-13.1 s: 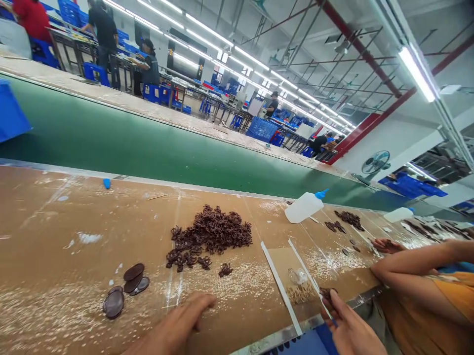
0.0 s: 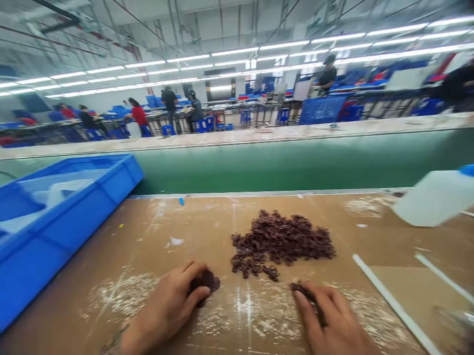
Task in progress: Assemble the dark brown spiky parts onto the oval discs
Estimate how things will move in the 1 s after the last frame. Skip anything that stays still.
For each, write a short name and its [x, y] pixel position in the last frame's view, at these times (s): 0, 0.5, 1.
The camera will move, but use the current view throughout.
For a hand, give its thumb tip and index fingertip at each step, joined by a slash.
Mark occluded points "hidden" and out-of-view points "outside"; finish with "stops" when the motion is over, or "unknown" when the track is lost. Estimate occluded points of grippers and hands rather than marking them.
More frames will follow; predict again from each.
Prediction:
dark brown spiky part: [298, 289] [336, 308] outside
dark brown oval disc: [203, 280] [191, 293] hidden
left hand: [200, 288]/[207, 279] [194, 290]/[193, 294] [234, 297]/[232, 310]
right hand: [299, 292]/[296, 287] [341, 311]/[338, 312] outside

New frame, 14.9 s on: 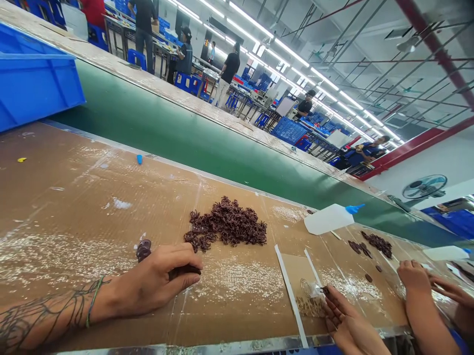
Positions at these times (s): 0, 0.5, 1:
right hand: [374, 253]/[369, 253] [320, 297]/[328, 287] [320, 292]/[329, 289]

